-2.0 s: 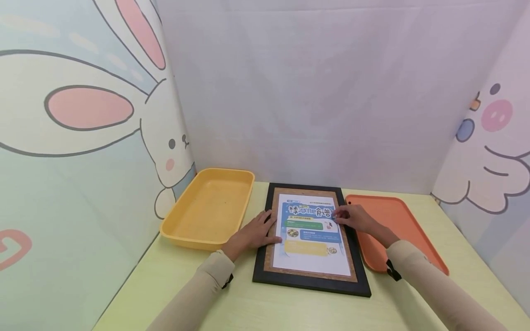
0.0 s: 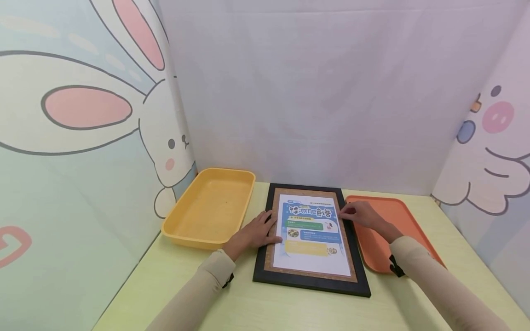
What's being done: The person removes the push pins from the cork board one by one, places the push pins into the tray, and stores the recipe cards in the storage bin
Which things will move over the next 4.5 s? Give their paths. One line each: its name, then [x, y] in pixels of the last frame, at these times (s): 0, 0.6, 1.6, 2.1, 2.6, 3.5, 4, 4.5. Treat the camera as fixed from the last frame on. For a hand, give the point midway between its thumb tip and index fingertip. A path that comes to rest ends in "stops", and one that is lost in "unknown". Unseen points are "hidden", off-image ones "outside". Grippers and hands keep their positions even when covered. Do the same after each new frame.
small black push pin: [340, 215] [351, 209] [351, 208] [351, 209] hidden hidden hidden hidden
right hand: [343, 218] [353, 213] [354, 210] [355, 211] [357, 212] [348, 218] [343, 222] [342, 224]

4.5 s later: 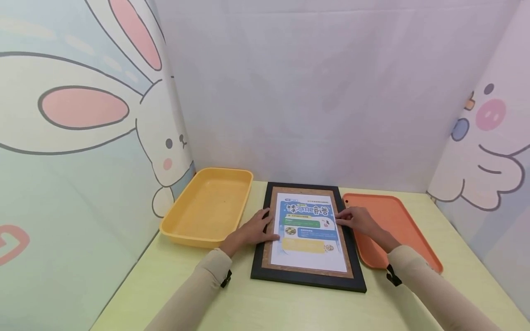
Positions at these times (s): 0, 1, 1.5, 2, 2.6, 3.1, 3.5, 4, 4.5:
laminated recipe card: [307, 230] [307, 230] [306, 228] [306, 227] [302, 217] [285, 206] [261, 201] [236, 203] [220, 200]
left hand: [277, 228] [276, 223] [277, 221] [276, 220] [270, 212] [253, 202] [228, 197] [206, 195] [187, 195]

